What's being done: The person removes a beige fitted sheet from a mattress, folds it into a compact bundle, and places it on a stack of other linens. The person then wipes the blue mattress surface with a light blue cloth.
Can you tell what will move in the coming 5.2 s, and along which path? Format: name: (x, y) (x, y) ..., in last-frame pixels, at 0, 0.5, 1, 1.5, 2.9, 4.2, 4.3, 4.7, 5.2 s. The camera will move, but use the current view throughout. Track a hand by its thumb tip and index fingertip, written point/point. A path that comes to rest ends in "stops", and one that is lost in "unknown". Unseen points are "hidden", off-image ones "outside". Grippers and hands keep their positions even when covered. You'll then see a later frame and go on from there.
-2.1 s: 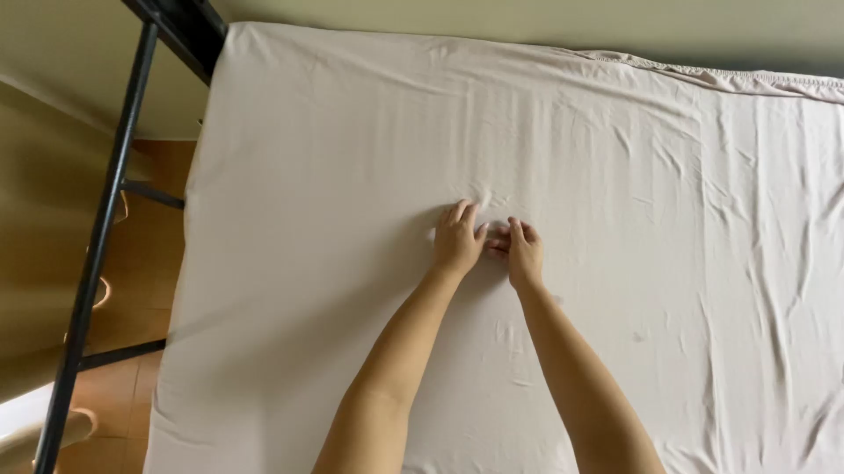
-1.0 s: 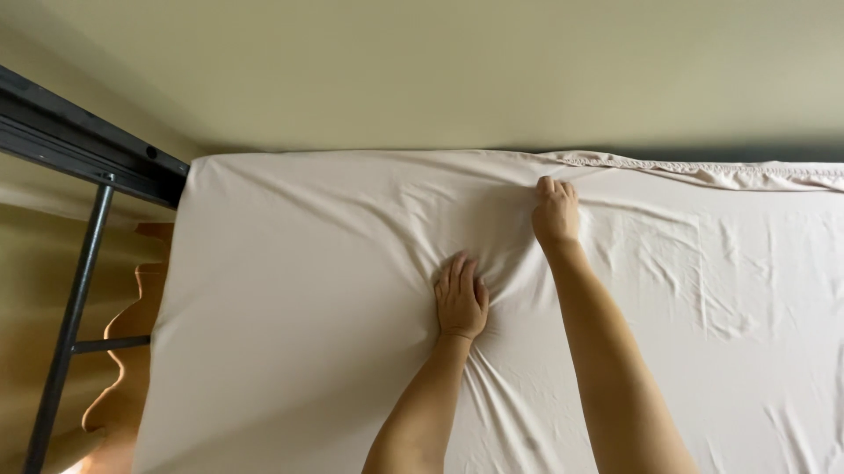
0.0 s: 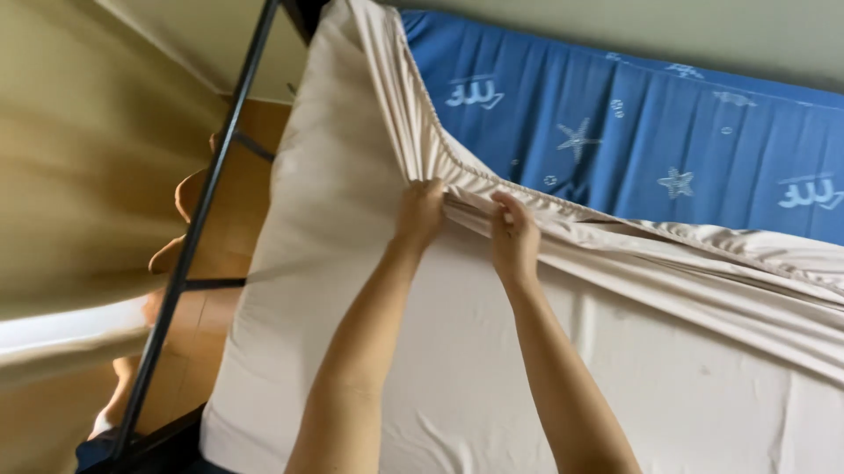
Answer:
beige fitted sheet: (580, 336) (505, 318) (496, 307) (440, 211) (315, 70) outside outside outside outside
left hand: (436, 191)/(439, 193) (447, 223)/(451, 224) (412, 193)/(406, 179) (379, 118)/(364, 100) outside (417, 434)/(416, 428) outside outside outside
right hand: (496, 204)/(495, 194) (437, 188)/(441, 187) (442, 188)/(477, 172) (435, 140)/(476, 119) (430, 101)/(418, 83) (418, 449)/(416, 430) outside/(409, 451) outside outside

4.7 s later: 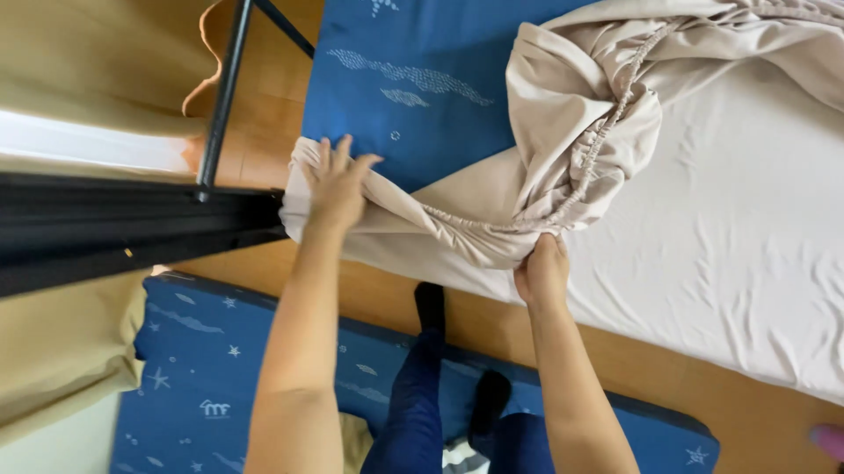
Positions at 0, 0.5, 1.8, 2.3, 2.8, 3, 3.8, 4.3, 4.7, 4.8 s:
beige fitted sheet: (646, 158) (669, 129) (828, 196) (742, 220) (695, 294) (766, 323) outside outside outside outside
left hand: (355, 168)/(376, 157) (378, 210)/(359, 192) (455, 298)/(487, 297) (525, 262)/(539, 262) (475, 297)/(510, 299) (625, 346)/(645, 312) (727, 352)/(756, 339) (840, 312)/outside (826, 334)/outside outside
right hand: (536, 231)/(531, 209) (497, 238)/(498, 209) (598, 240)/(613, 218) (497, 293)/(501, 277) (613, 330)/(619, 310) (542, 344)/(543, 322) (816, 365)/(822, 344) (802, 338)/(801, 313) outside outside

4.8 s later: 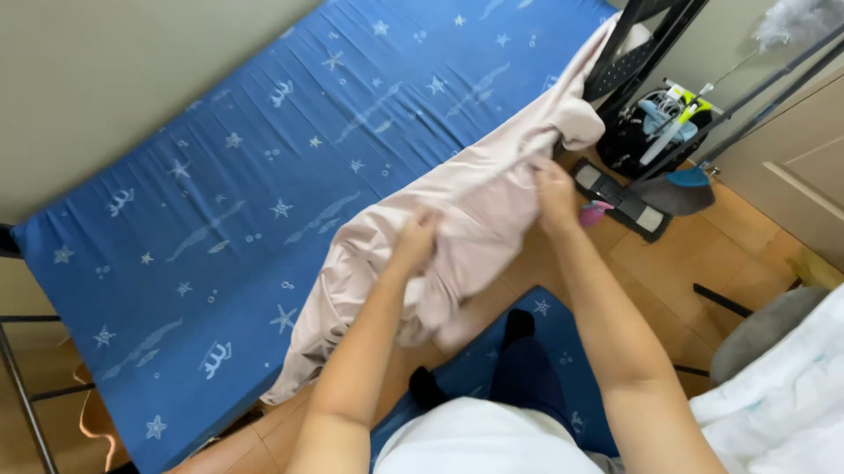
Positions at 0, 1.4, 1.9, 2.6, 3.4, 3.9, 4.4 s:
beige fitted sheet: (448, 230) (556, 114) (581, 123) (585, 123) (607, 137) (626, 98) (630, 113)
left hand: (438, 217)/(443, 218) (556, 56)/(554, 46) (595, 58)/(589, 66) (598, 91)/(597, 91) (685, 47)/(684, 49) (661, 33)/(665, 33) (660, 30)/(662, 32)
right hand: (535, 166)/(528, 159) (565, 81)/(572, 75) (623, 95)/(643, 86) (663, 54)/(648, 65) (646, 82)/(634, 101) (709, 20)/(741, 9) (732, 26)/(757, 9)

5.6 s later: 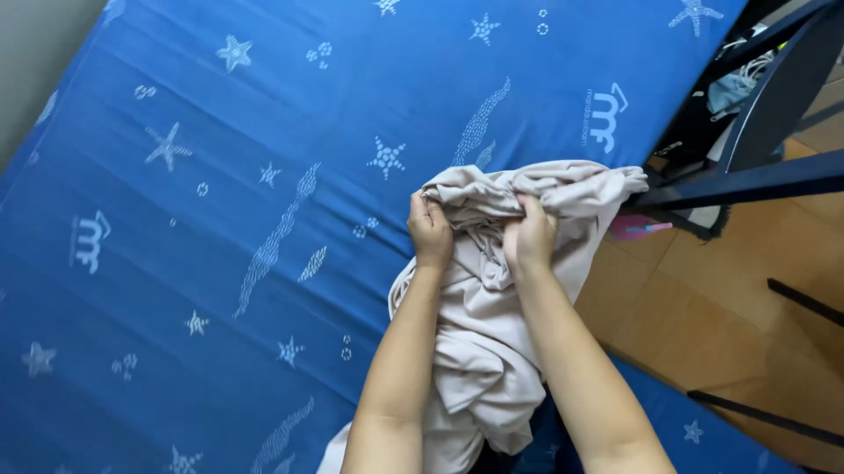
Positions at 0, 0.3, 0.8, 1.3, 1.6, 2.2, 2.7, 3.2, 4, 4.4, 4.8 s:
beige fitted sheet: (475, 296) (461, 336) (415, 408) outside outside outside outside outside outside outside outside
left hand: (429, 197)/(432, 187) (421, 276)/(420, 261) (410, 431)/(396, 414) outside outside outside outside outside outside outside outside
right hand: (522, 193)/(520, 185) (494, 299)/(490, 284) (487, 446)/(484, 451) outside outside outside unknown

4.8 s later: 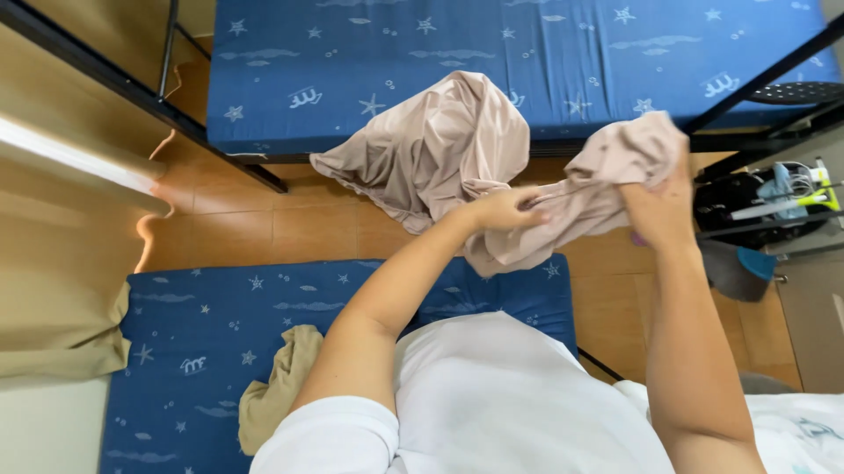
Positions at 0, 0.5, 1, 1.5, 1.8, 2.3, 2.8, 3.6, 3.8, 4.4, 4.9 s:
beige fitted sheet: (475, 171) (501, 184) (489, 194) (503, 199) (494, 195) (492, 189) (508, 203) (504, 185) (488, 188) (446, 187) (422, 228)
left hand: (550, 216)/(551, 200) (628, 194)/(631, 204) (596, 182)/(601, 190) (596, 224)/(608, 224) (571, 283)/(578, 270) (582, 215)/(601, 216) (511, 225)/(502, 227) (491, 223)/(486, 217) (488, 206)/(486, 194) (448, 231)/(446, 217) (369, 231)/(386, 220)
right hand: (618, 165)/(650, 127) (694, 213)/(744, 184) (695, 211)/(728, 201) (698, 240)/(716, 217) (679, 251)/(664, 232) (648, 227)/(643, 217) (775, 167)/(761, 180) (763, 91)/(742, 91) (603, 148)/(618, 128) (503, 156)/(473, 146) (427, 156)/(398, 140)

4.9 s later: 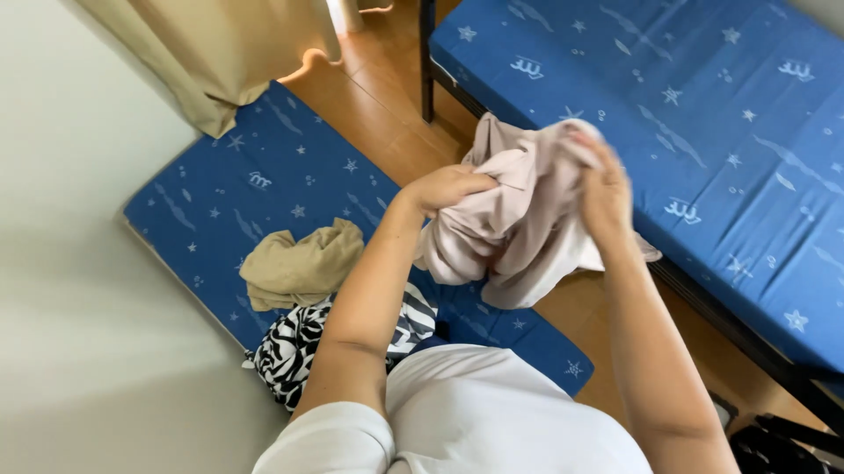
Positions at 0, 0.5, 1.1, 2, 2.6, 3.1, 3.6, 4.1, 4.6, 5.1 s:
beige fitted sheet: (527, 211) (459, 193) (469, 143) (470, 161) (427, 178) (411, 225) (400, 238) (423, 240) (402, 245) (401, 248)
left hand: (492, 178)/(506, 185) (412, 134)/(407, 116) (416, 144)/(418, 132) (454, 166)/(457, 129) (332, 158)/(330, 149) (359, 158)/(356, 151) (372, 193)/(378, 171) (365, 208)/(360, 227) (325, 143)/(335, 141) (272, 113)/(290, 137)
right hand: (585, 163)/(575, 135) (438, 126)/(422, 122) (521, 52)/(490, 43) (484, 136)/(460, 134) (479, 121)/(459, 111) (489, 179)/(490, 152) (443, 165)/(433, 165) (482, 167)/(472, 164) (453, 231)/(456, 219) (481, 198)/(471, 189)

